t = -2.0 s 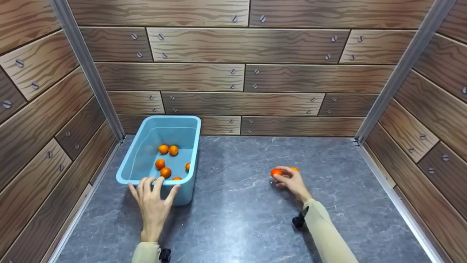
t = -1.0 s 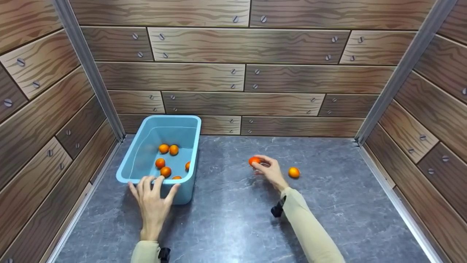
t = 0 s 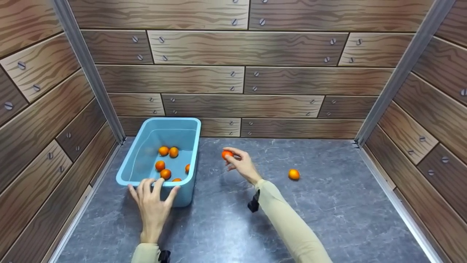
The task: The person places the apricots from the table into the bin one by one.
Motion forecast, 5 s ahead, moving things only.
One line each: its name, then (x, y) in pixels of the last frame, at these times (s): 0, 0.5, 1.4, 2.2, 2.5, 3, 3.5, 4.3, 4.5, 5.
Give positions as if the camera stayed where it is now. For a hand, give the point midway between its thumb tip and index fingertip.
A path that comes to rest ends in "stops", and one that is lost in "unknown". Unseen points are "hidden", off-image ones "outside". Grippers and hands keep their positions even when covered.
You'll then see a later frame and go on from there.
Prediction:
red-orange apricot: (227, 155) (205, 148) (182, 146) (185, 146) (178, 168) stops
right hand: (232, 156) (211, 151) (187, 150) (189, 151) (190, 149) (196, 151) (214, 162) (254, 171) (260, 171) (285, 171)

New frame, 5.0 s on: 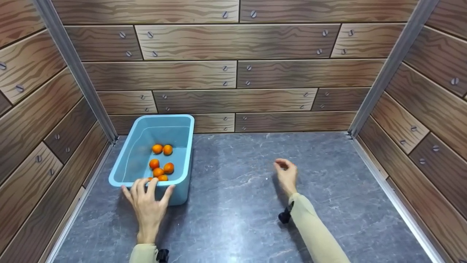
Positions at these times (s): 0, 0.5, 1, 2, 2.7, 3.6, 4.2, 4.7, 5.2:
yellow-orange apricot: (289, 168) (289, 168) (288, 167) (289, 166) (257, 158) (216, 148) (193, 143) (176, 146) (176, 148)
right hand: (280, 165) (299, 165) (296, 166) (290, 166) (259, 160) (221, 152) (197, 147) (181, 149) (182, 151)

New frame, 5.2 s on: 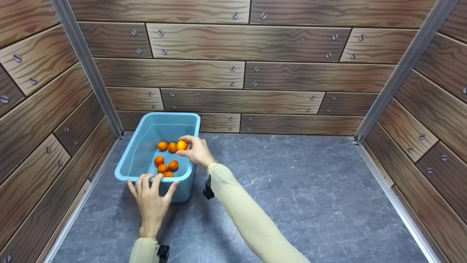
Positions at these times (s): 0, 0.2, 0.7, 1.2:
yellow-orange apricot: (182, 145) (182, 144) (183, 170) (183, 170)
right hand: (187, 149) (187, 147) (190, 144) (207, 149)

